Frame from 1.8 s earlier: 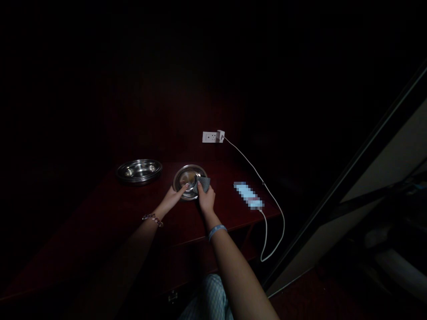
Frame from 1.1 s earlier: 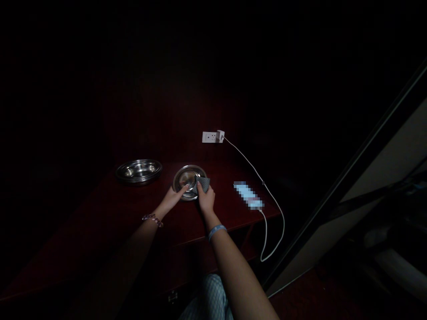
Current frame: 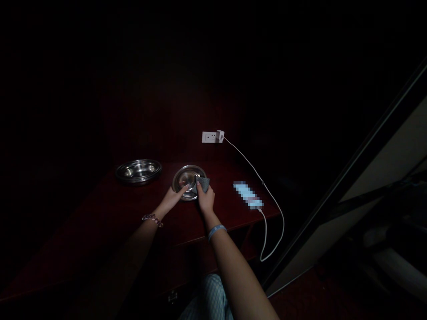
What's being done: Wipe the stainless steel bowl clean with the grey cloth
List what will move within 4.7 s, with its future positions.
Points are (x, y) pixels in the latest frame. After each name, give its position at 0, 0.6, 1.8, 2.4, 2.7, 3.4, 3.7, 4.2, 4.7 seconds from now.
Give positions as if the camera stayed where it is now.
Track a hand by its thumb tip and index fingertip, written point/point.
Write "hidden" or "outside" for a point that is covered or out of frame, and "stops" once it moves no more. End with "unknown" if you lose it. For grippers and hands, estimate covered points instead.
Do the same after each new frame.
small round stainless steel bowl: (189, 182) (189, 182) (189, 184) (187, 186) (187, 186) (174, 182) (180, 180) (180, 181) (183, 183)
grey cloth: (203, 183) (203, 184) (202, 184) (201, 185) (202, 185) (190, 179) (196, 178) (196, 179) (199, 183)
left hand: (189, 184)/(188, 180) (188, 185)/(188, 181) (187, 183)/(186, 179) (186, 183)/(186, 181) (184, 183)/(184, 181) (169, 181)/(169, 179) (179, 183)/(175, 181) (179, 187)/(174, 183) (181, 185)/(179, 181)
right hand: (198, 182)/(198, 183) (198, 182)/(198, 184) (197, 182)/(197, 184) (198, 183)/(198, 185) (197, 184)/(196, 186) (185, 177)/(184, 180) (192, 177)/(190, 178) (192, 178)/(190, 179) (193, 181)/(191, 184)

